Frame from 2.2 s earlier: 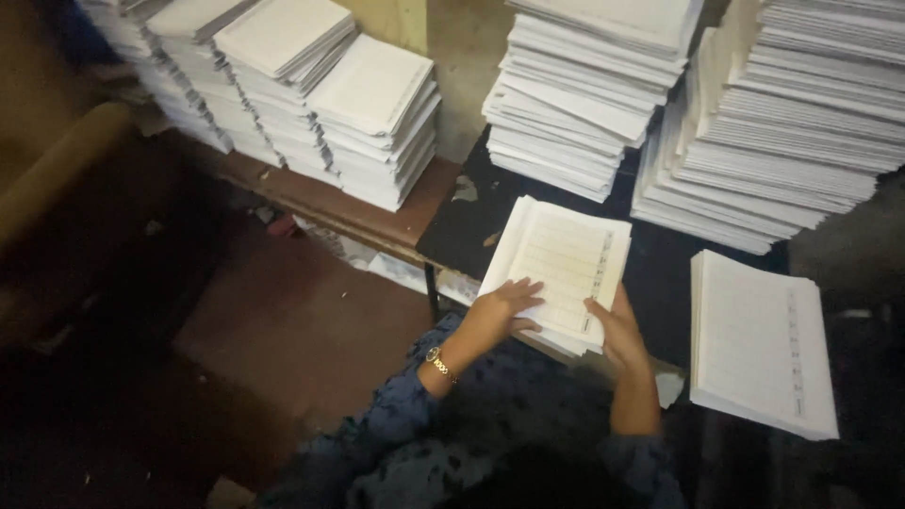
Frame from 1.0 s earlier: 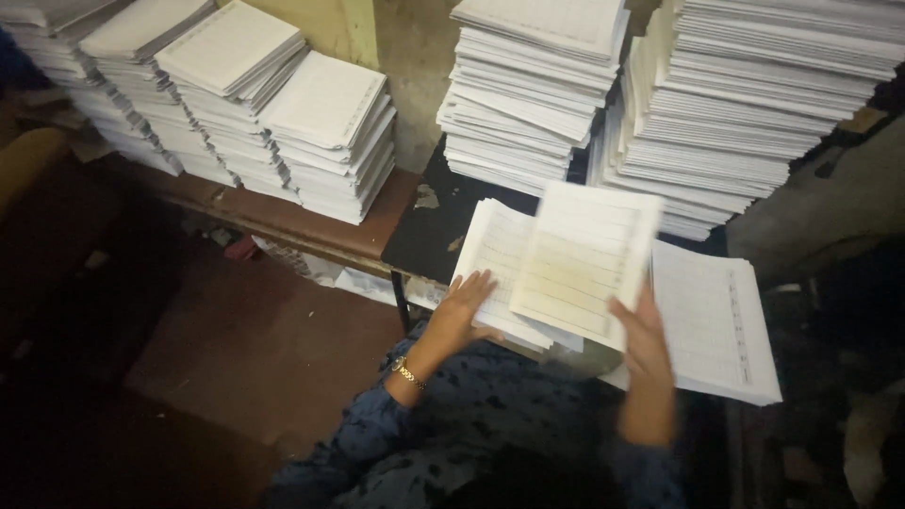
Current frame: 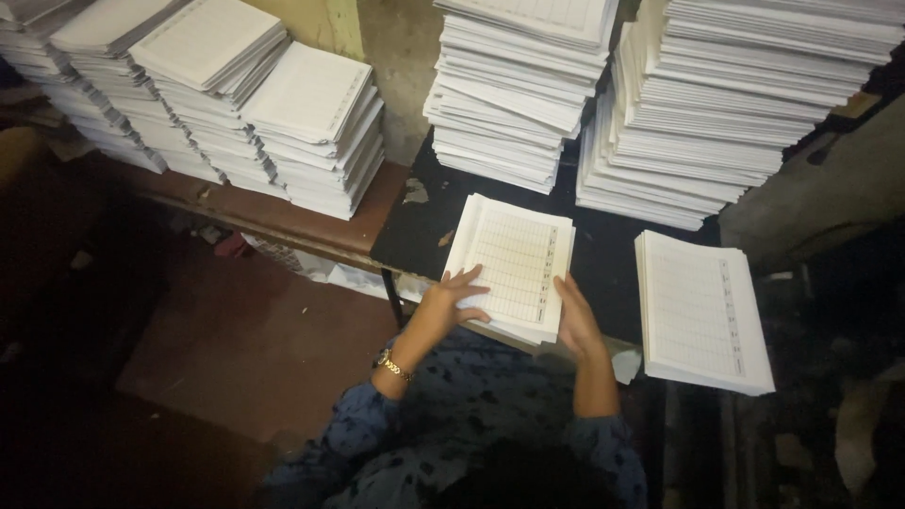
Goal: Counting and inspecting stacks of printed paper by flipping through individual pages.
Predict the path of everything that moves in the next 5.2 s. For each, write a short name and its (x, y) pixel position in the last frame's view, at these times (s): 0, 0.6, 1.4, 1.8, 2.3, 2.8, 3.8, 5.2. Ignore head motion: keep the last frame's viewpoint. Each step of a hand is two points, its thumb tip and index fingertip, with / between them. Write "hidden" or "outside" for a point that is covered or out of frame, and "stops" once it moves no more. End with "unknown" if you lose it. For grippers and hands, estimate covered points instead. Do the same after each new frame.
bundle of printed sheets: (516, 266) (523, 263) (533, 253) (649, 254) (523, 264) (522, 261) (561, 260) (518, 263)
left hand: (488, 323)/(492, 293) (454, 281)/(461, 277) (505, 322)/(478, 264) (491, 327)/(487, 287) (493, 335)/(469, 263) (491, 317)/(495, 293) (455, 288)/(462, 289) (490, 324)/(491, 295)
right hand: (553, 275)/(557, 263) (541, 293)/(566, 257) (556, 288)/(580, 245) (658, 306)/(692, 247) (544, 289)/(570, 254) (543, 287)/(568, 260) (578, 293)/(609, 259) (565, 269)/(558, 257)

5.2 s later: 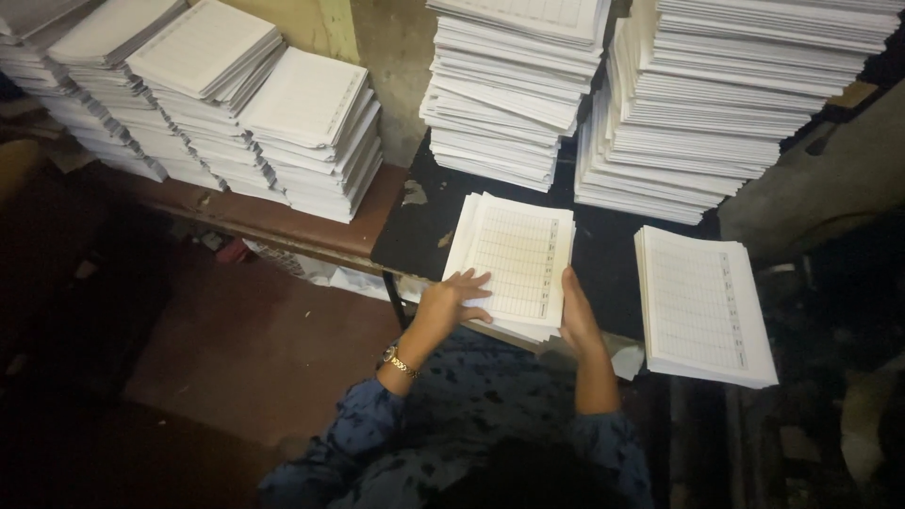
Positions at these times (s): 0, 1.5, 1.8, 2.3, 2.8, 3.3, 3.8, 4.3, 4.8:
bundle of printed sheets: (519, 262) (557, 259) (628, 260) (517, 263) (518, 262) (517, 268) (520, 272) (518, 269) (530, 269)
left hand: (492, 323)/(493, 294) (462, 289)/(467, 288) (497, 333)/(495, 279) (497, 322)/(499, 286) (490, 309)/(497, 282) (446, 279)/(441, 276) (473, 291)/(465, 289) (491, 303)/(489, 298) (470, 297)/(481, 276)
right hand: (566, 266)/(558, 255) (575, 293)/(609, 261) (638, 300)/(688, 246) (535, 291)/(563, 255) (553, 279)/(560, 263) (535, 296)/(563, 259) (534, 297)/(564, 260) (535, 296)/(563, 259) (549, 297)/(575, 264)

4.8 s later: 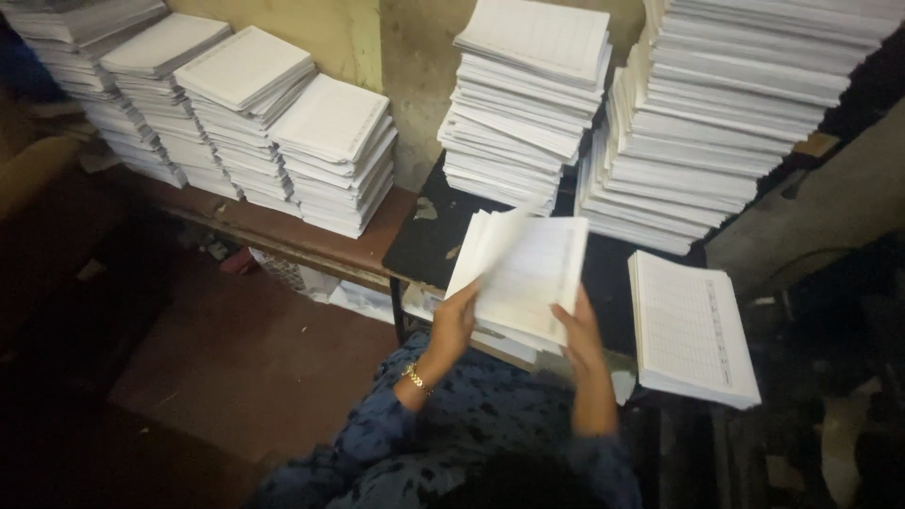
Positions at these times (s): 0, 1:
left hand: (476, 298)/(487, 280) (494, 324)/(496, 290)

